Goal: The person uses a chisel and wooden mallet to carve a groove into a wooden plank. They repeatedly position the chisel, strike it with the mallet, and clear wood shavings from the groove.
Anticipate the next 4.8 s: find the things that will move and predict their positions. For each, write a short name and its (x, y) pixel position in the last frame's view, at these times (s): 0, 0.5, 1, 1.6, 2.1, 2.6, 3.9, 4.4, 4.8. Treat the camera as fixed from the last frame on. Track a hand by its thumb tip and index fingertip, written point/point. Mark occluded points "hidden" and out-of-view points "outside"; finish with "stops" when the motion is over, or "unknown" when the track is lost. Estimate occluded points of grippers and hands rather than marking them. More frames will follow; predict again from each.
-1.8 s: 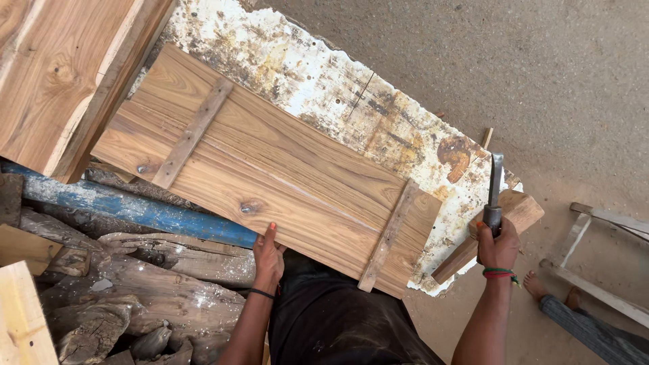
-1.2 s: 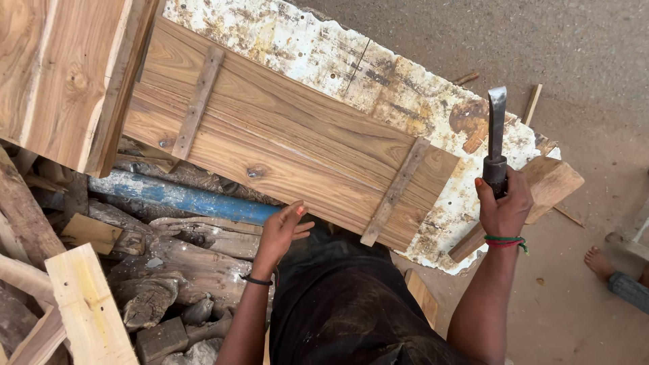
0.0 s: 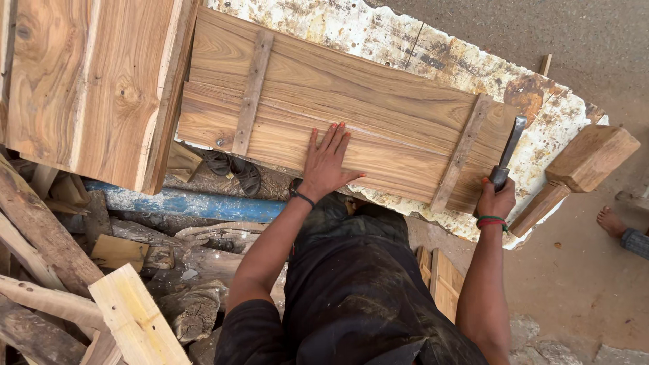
wide wooden plank panel: (345, 120) (343, 98) stops
steel chisel with dark handle: (503, 164) (442, 200) (462, 192) (527, 151) (525, 186) (532, 174) (512, 188) (510, 178) (498, 186)
wooden mallet: (578, 170) (578, 170) (578, 170) (586, 173) (646, 299) (639, 323) hidden (553, 254) (546, 252)
narrow wooden batten: (461, 152) (474, 131) stops
left hand: (367, 179)/(348, 132) (459, 242)/(492, 213) (472, 210)/(483, 191) (538, 176)/(531, 149) (545, 211)/(535, 189) (545, 195)/(545, 178) (522, 207)/(519, 196) (522, 202)/(516, 191) (505, 208)/(501, 196)
right hand: (487, 177)/(498, 180) (448, 229)/(455, 219) (543, 198)/(548, 198) (539, 201)/(541, 195) (584, 281)/(593, 282) (624, 331)/(624, 327) (623, 335)/(621, 334) (517, 272)/(523, 268) unknown

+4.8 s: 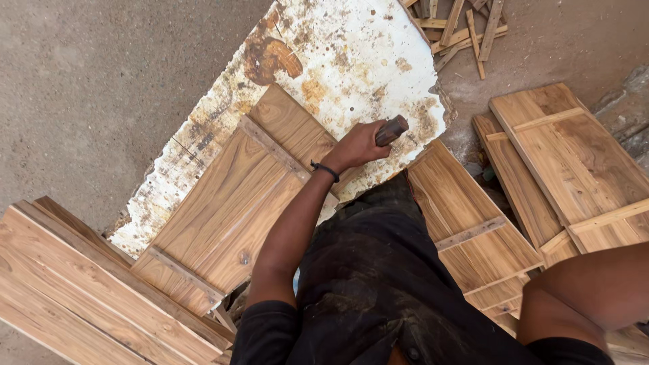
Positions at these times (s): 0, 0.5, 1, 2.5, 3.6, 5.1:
wide wooden plank panel: (235, 201) (235, 201) (235, 201) (235, 201) (222, 238) (234, 224)
steel chisel with dark handle: (367, 145) (365, 162) (370, 155) (365, 163) (388, 171) (392, 170)
wooden mallet: (456, 160) (443, 167) hidden (434, 159) (413, 93) (413, 93)
left hand: (388, 157)/(385, 141) (391, 157)/(390, 141) (389, 159)/(387, 148) (379, 175)/(372, 166) (275, 199)/(261, 193) (278, 192)/(264, 185)

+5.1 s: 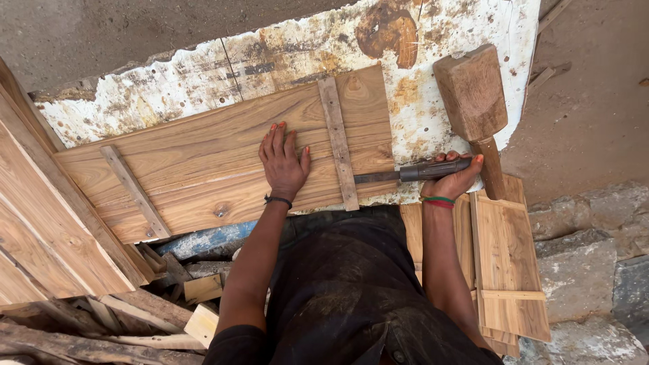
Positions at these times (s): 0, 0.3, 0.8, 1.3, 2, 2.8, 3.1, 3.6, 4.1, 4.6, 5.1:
wide wooden plank panel: (233, 160) (231, 158) (237, 151) (242, 151) (240, 163) (230, 164) (229, 172) (222, 181) (231, 175) (272, 186) (259, 169)
steel chisel with dark handle: (414, 172) (414, 166) (414, 164) (414, 164) (414, 164) (414, 164) (414, 164) (432, 165) (443, 168) (450, 165) (458, 163)
wooden mallet: (475, 109) (475, 109) (476, 95) (648, 211) outside (510, 94) (470, 110) stops
left hand: (305, 147)/(293, 132) (306, 149)/(293, 133) (307, 139)/(294, 125) (313, 139)/(301, 125) (319, 143)/(308, 129) (312, 147)/(299, 134) (315, 150)/(303, 136) (320, 140)/(309, 129) (339, 138)/(329, 126) (358, 145)/(352, 135) (350, 133)/(345, 120)
right hand: (483, 157)/(463, 158) (467, 153)/(458, 150) (475, 140)/(505, 123) outside (635, 175)/outside (477, 149)/(505, 138) (440, 170)/(461, 141) (447, 180)/(461, 164) (455, 183)/(469, 168) (387, 120)/(395, 100) (419, 112)/(432, 92)

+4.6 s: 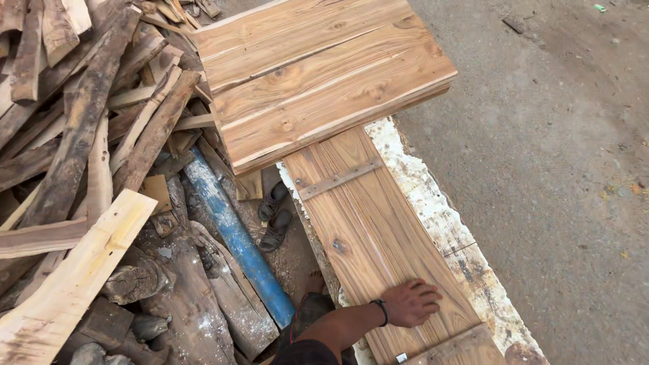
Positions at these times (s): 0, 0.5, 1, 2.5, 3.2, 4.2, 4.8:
wide wooden plank panel: (377, 245) (388, 231) (392, 229) (392, 198) (406, 207) (394, 189) (400, 204)
steel chisel with dark handle: outside outside outside (474, 353) outside (536, 336) (508, 363)
left hand: (427, 315)/(431, 306) (435, 304)/(441, 296) (440, 307)/(448, 296) (371, 215)/(373, 202) (419, 218)/(409, 201) (407, 216)/(400, 199) (422, 235)/(415, 217)
right hand: (448, 333)/(460, 333) (471, 363)/outside outside outside outside outside outside

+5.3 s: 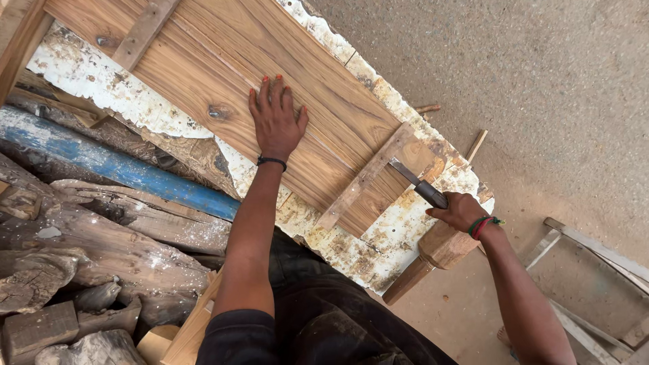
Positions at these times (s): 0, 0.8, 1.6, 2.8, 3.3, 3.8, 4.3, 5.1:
wide wooden plank panel: (248, 86) (251, 82) (263, 72) (289, 102) stops
steel chisel with dark handle: (422, 187) (408, 175) (417, 173) (389, 220) (392, 226) (429, 252) stops
narrow wooden batten: (365, 177) (365, 177) (365, 177) (394, 190) (523, 169) (476, 267) (501, 334) hidden
left hand: (303, 106)/(286, 88) (303, 104)/(287, 86) (305, 103)/(290, 84) (368, 227)/(345, 224) (450, 217)/(424, 203) (413, 298)/(405, 284) (425, 342)/(416, 320) (365, 255)/(358, 250)
right hand: (427, 212)/(443, 209) (414, 201)/(424, 195) (431, 199)/(444, 194) (377, 240)/(386, 239) (381, 236)/(394, 235) (474, 313)/(468, 277) (490, 326)/(490, 325) (457, 280)/(463, 278)

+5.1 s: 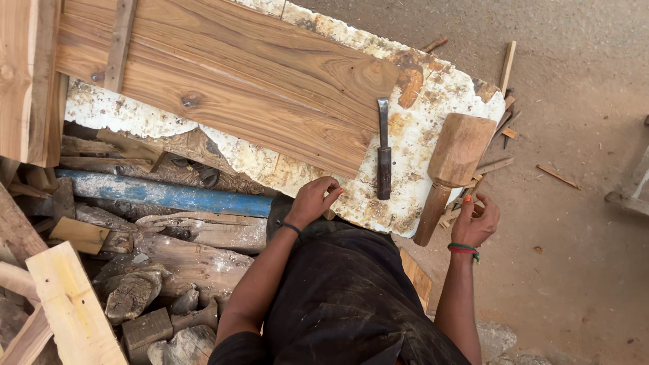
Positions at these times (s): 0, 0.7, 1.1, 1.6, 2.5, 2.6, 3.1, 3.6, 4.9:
wide wooden plank panel: (223, 71) (211, 57) (234, 57) (237, 66) (264, 47) (265, 41) stops
steel chisel with dark handle: (384, 150) (365, 133) (354, 107) (378, 80) (346, 79) (313, 107) (277, 132) (254, 81) (241, 83)
wooden mallet: (455, 164) (455, 164) (455, 164) (455, 164) (455, 164) (455, 164) (455, 164) (481, 136) (466, 155)
left hand: (340, 190)/(334, 188) (188, 82)/(173, 77) (175, 40)/(160, 41) (178, 84)/(160, 85) (288, 120)/(256, 87) (319, 148)/(306, 112) (307, 151)/(303, 134) (304, 114)/(286, 86) (292, 103)/(281, 85)
right hand: (468, 199)/(478, 196) (381, 156)/(393, 159) (383, 139)/(391, 139) (399, 107)/(415, 110) (375, 113)/(377, 120) (348, 140)/(344, 147) (448, 168)/(439, 174) (442, 150)/(453, 149) (449, 154)/(477, 140)

